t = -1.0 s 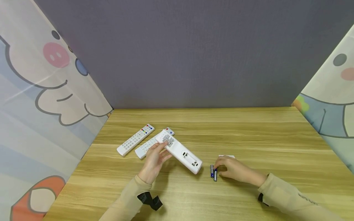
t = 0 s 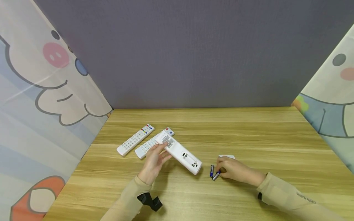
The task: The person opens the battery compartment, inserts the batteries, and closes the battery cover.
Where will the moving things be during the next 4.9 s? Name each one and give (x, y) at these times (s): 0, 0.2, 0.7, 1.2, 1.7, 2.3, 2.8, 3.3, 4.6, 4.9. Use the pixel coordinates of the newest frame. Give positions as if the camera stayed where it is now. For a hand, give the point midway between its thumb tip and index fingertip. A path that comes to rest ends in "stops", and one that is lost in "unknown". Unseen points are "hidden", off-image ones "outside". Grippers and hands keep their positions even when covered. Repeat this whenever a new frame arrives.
white remote control: (179, 152) (179, 153) (179, 153) (180, 153) (182, 153) (184, 153) stops
blue battery: (217, 176) (217, 175) (215, 172) (211, 168) (209, 162) (206, 161) (205, 160) (204, 160) (201, 160) (201, 160)
right hand: (220, 178) (221, 179) (217, 178) (214, 175) (213, 170) (210, 168) (208, 168) (207, 168) (208, 161) (208, 163)

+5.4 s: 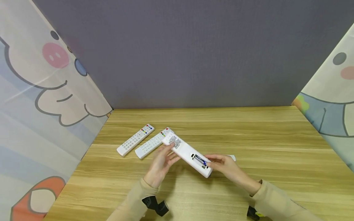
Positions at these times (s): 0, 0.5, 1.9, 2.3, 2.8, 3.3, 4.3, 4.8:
white remote control: (188, 154) (189, 155) (182, 154) (178, 155) (175, 156) stops
blue battery: (201, 160) (201, 161) (195, 161) (191, 161) (187, 162) stops
left hand: (173, 146) (174, 146) (167, 147) (164, 147) (160, 149) stops
right hand: (206, 164) (206, 164) (208, 164) (211, 165) (211, 169) stops

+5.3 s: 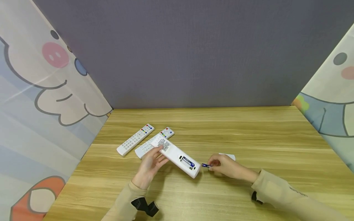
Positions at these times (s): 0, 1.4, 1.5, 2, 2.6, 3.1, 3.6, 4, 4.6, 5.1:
white remote control: (176, 156) (182, 155) (182, 155) (184, 156) (186, 156) stops
blue battery: (189, 162) (194, 162) (195, 162) (197, 162) (199, 163) (199, 163) (200, 164) (200, 164) stops
blue battery: (206, 166) (201, 160) (201, 160) (199, 157) (198, 160) (198, 159) (198, 160) (198, 161) (198, 166) (198, 167)
left hand: (161, 149) (167, 147) (168, 147) (170, 148) stops
right hand: (209, 171) (203, 167) (202, 167) (199, 160) (197, 162) (197, 162) (197, 164) (197, 165) (196, 174) (197, 176)

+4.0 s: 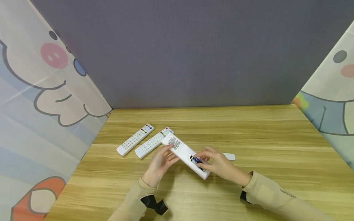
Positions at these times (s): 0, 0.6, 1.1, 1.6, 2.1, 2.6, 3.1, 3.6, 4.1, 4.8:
blue battery: (200, 163) (200, 164) (201, 166) (200, 164) (199, 163) (198, 163) (197, 164) (195, 164) (193, 164) (192, 165)
blue battery: (198, 161) (197, 166) (198, 167) (199, 168) (199, 168) (197, 167) (195, 166) (193, 167) (191, 167) (190, 167)
right hand: (196, 165) (196, 174) (197, 175) (197, 177) (197, 178) (197, 177) (203, 171) (212, 164) (218, 158) (222, 156)

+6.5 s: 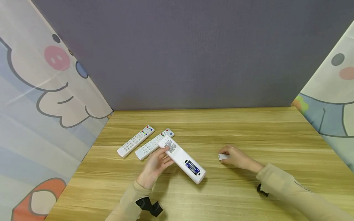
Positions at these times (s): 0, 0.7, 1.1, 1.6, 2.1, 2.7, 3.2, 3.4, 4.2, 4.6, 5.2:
white remote control: (182, 159) (183, 159) (184, 159) (184, 159) (184, 157) (185, 156) (186, 156) stops
blue battery: (194, 166) (194, 166) (196, 166) (196, 165) (197, 163) (198, 162) (199, 161) (199, 161) hidden hidden hidden
blue battery: (191, 169) (192, 169) (193, 168) (194, 168) (195, 166) (196, 165) (197, 164) (198, 164) (196, 161) (195, 161) hidden
white battery cover: (225, 157) (221, 158) (218, 158) (215, 158) (212, 157) (207, 157) (204, 158) (204, 158) (202, 160) (202, 161) (202, 163)
left hand: (168, 150) (168, 150) (170, 150) (170, 150) (170, 149) (171, 148) (172, 148) (172, 148) stops
right hand: (221, 161) (218, 160) (216, 160) (215, 159) (212, 157) (207, 158) (204, 160) (203, 160) (201, 163) (199, 165) (196, 166)

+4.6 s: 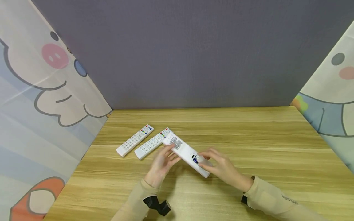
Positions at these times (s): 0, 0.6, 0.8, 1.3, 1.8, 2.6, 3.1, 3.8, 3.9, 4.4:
white battery cover: (202, 160) (202, 163) (202, 163) (202, 164) (202, 165) (203, 164) (204, 164) (203, 167) (203, 167) hidden
right hand: (199, 164) (196, 165) (196, 166) (197, 171) stops

